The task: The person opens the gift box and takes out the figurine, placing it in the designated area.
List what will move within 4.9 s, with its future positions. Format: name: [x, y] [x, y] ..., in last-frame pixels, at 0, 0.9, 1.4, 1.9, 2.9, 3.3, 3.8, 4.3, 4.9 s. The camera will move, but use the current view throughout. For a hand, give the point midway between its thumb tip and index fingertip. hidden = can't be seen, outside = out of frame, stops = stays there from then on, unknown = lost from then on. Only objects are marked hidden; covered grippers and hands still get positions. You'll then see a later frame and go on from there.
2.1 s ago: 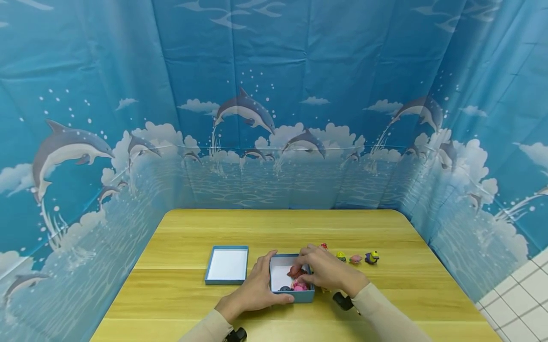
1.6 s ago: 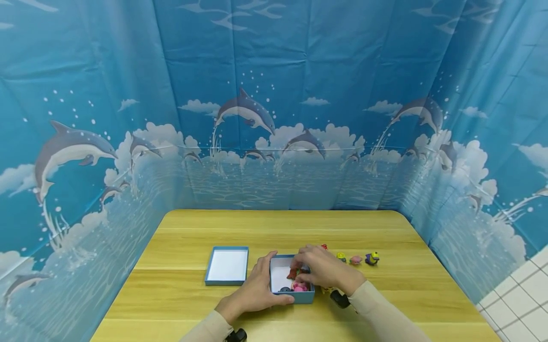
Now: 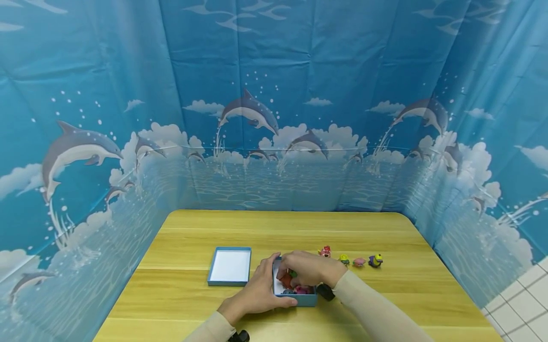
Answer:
red-brown and green figurine: [289, 279] [291, 271] [292, 267] [293, 267] [301, 266] [305, 264] [309, 263] [316, 260] [328, 258]
right hand: [293, 284] [295, 275] [296, 272] [294, 270] [296, 270] [300, 266] [304, 267] [312, 264] [325, 259]

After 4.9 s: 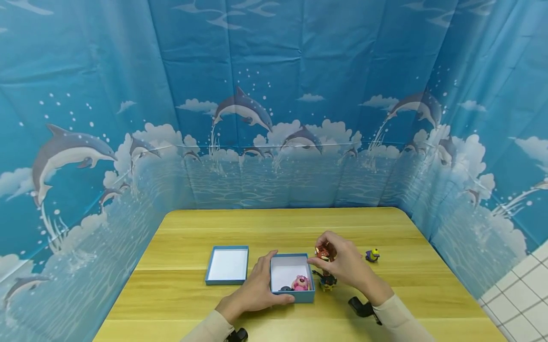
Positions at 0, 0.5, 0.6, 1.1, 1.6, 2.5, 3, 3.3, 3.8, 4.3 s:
red-brown and green figurine: [324, 254] [331, 251] [333, 251] [340, 254] [346, 259] [349, 269] stops
right hand: [320, 255] [328, 253] [330, 253] [338, 253] [347, 257] [349, 270] [349, 274] stops

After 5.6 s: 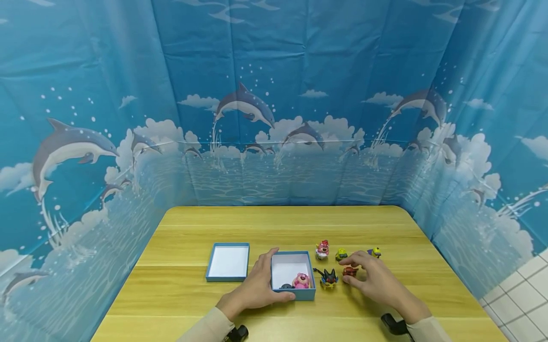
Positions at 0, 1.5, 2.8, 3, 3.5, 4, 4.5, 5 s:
pink bear figurine: [301, 281] [301, 281] [301, 281] [301, 281] [300, 280] [291, 275] stops
right hand: [349, 272] [340, 265] [306, 275] [304, 278] [304, 282] [298, 271] [297, 275] [296, 280]

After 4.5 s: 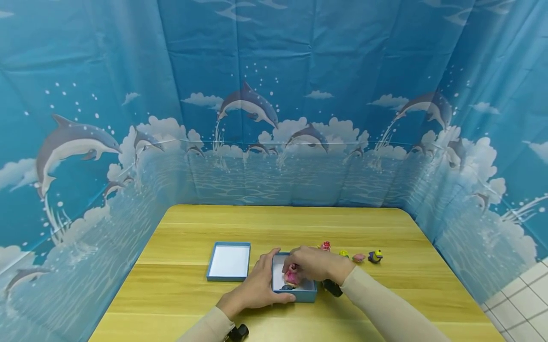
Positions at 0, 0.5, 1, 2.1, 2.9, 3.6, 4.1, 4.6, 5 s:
pink bear figurine: [291, 276] [292, 276] [292, 277] [293, 275] [297, 273] [305, 269] [314, 267] [325, 264] [334, 261]
right hand: [299, 276] [297, 281] [297, 281] [301, 278] [305, 277] [313, 271] [321, 269] [333, 266] [344, 265]

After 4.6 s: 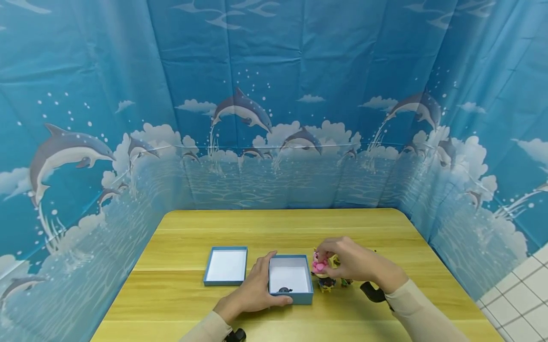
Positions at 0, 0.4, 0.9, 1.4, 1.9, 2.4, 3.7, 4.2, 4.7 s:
pink bear figurine: [319, 265] [329, 261] [343, 259] [355, 258] [366, 260] [369, 266] [365, 278] stops
right hand: [328, 267] [338, 265] [351, 262] [365, 261] [376, 263] [378, 269] [372, 279] [371, 280] [373, 273]

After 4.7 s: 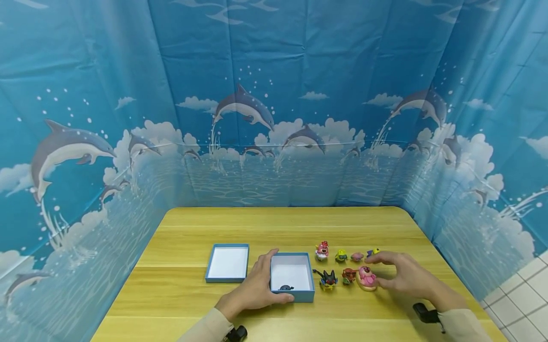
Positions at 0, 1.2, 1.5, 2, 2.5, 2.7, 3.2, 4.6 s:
right hand: [375, 273] [362, 262] [356, 262] [341, 265] [328, 272] [322, 273] [308, 279] [293, 290]

